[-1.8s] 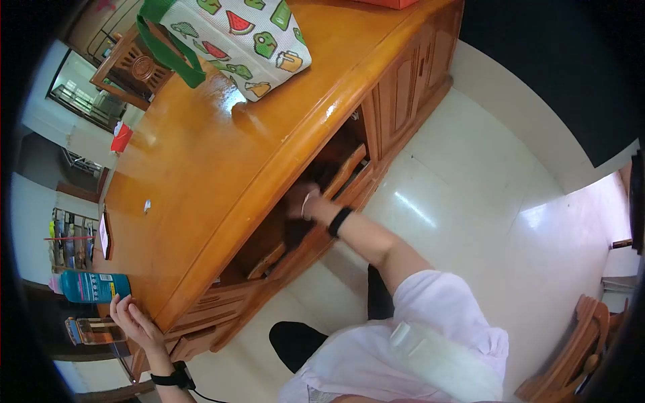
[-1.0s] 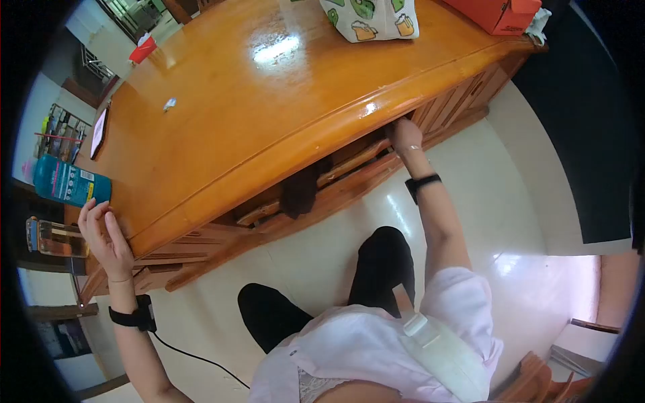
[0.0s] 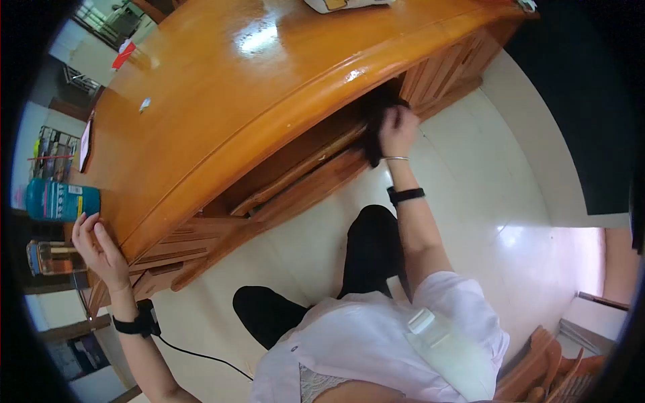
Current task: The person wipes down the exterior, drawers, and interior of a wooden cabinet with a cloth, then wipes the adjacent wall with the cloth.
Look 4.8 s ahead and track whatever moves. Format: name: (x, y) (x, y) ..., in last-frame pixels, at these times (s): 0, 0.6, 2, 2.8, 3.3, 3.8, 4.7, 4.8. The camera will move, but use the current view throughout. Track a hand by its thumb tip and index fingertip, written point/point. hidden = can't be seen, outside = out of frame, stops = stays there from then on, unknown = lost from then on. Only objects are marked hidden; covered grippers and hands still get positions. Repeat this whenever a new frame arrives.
dark brown cloth: (381, 126) (331, 178) (260, 244) (229, 277) (382, 192) (301, 209) (408, 111) (420, 123)
left hand: (95, 222)/(94, 213) (99, 220)/(99, 210) (99, 225)/(99, 219) (101, 235)/(95, 235) (97, 232)/(90, 227) (98, 243)/(94, 229) (371, 37)/(319, 0) (361, 38)/(312, 5)
right hand: (381, 111)/(386, 108) (358, 156)/(364, 155) (264, 245)/(268, 235) (223, 259)/(221, 252) (344, 179)/(358, 173) (313, 205)/(308, 198) (405, 118)/(404, 95) (408, 124)/(404, 113)

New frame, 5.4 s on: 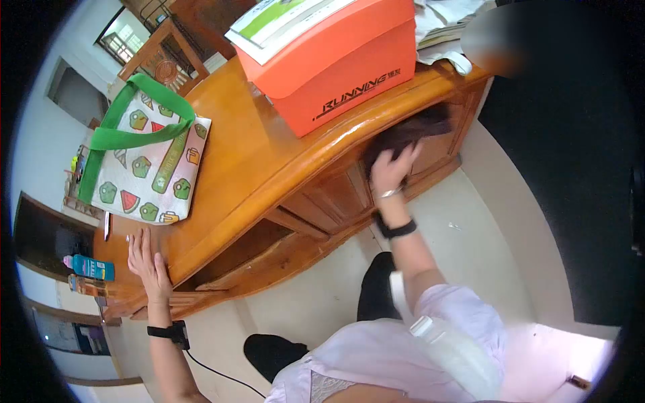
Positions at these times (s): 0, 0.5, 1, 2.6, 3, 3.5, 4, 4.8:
dark brown cloth: (408, 135) (335, 196) (398, 160) (461, 164) (367, 234) (401, 207) (351, 248) (319, 263)
left hand: (157, 250)/(144, 228) (153, 253)/(141, 232) (157, 251)/(144, 233) (230, 234)/(206, 194) (229, 234)/(205, 194) (227, 236)/(197, 197) stops
right hand: (384, 146)/(402, 132) (317, 201)/(321, 188) (401, 162)/(407, 147) (445, 165)/(446, 168) (359, 240)/(360, 244) (384, 215)/(389, 214) (358, 238)/(360, 237) (311, 268)/(312, 265)

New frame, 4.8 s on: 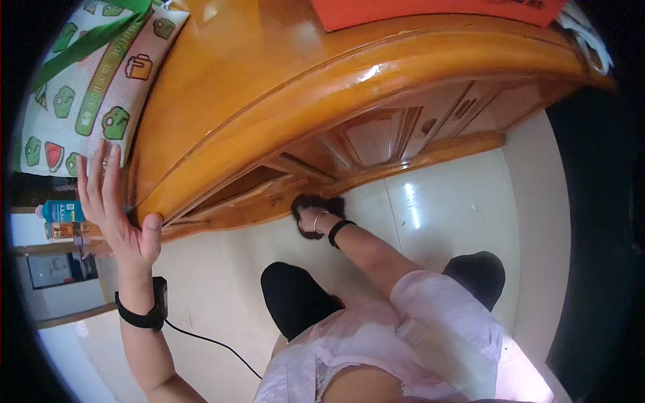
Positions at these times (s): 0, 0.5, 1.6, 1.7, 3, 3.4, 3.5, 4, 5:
dark brown cloth: (314, 210) (360, 173) (396, 168) (388, 168) hidden hidden hidden hidden hidden
left hand: (156, 210)/(113, 143) (148, 211)/(93, 166) (145, 228)/(91, 174) (147, 222)/(91, 173) unknown
right hand: (304, 215)/(306, 211) (373, 149)/(374, 147) (416, 145)/(429, 147) (419, 139)/(427, 145) unknown

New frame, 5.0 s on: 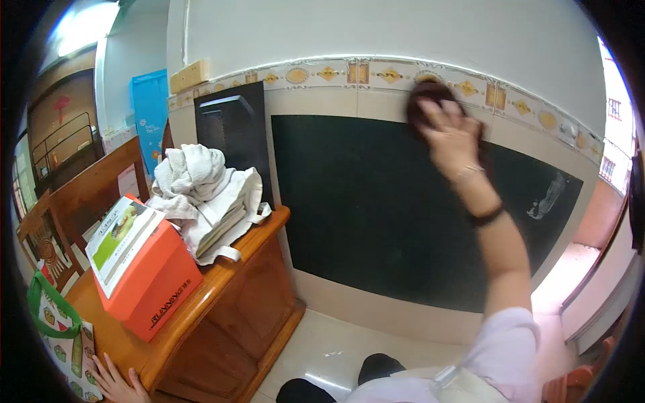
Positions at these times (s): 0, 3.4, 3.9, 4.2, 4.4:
dark brown cloth: (435, 114) hidden hidden hidden (419, 321)

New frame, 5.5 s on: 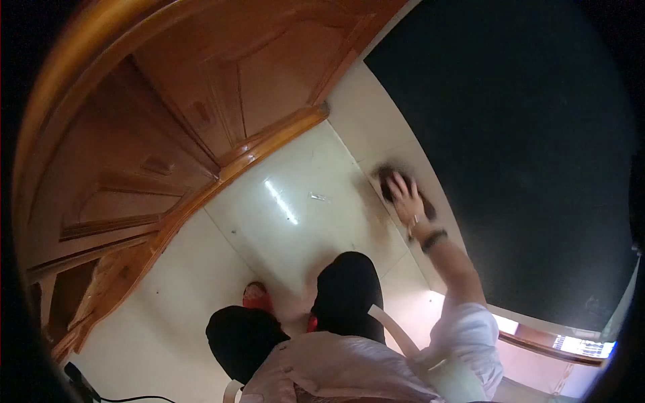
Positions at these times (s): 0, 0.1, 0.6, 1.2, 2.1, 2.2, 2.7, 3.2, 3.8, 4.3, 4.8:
dark brown cloth: (401, 189) (372, 126) (418, 216) (450, 265) (396, 166) (433, 135) (419, 54) (363, 114) (404, 67) (374, 104) (368, 101)
right hand: (395, 197)/(392, 183) (375, 137)/(372, 122) (417, 222)/(415, 209) (439, 264)/(447, 257) (405, 165)/(402, 151) (447, 139)/(449, 122) (393, 35)/(395, 19) (352, 117)/(353, 103) (395, 58)/(402, 43) (357, 116)/(358, 102) (361, 108)/(363, 92)

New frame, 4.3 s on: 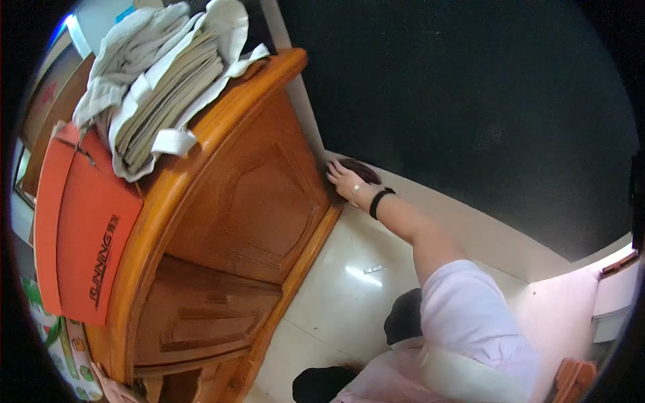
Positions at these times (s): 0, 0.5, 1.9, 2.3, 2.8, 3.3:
dark brown cloth: (355, 173) (347, 175) (397, 205) (366, 203) (453, 249) (424, 231)
left hand: (113, 385)/(87, 361) (112, 387)/(94, 368) (105, 378)/(87, 357) (112, 399)/(93, 374) (113, 392)/(95, 371) (100, 392)/(83, 369)
right hand: (349, 193)/(343, 181) (345, 184)/(338, 171) (389, 224)/(389, 221) (358, 212)/(357, 207) (438, 234)/(438, 231) (432, 240)/(428, 234)

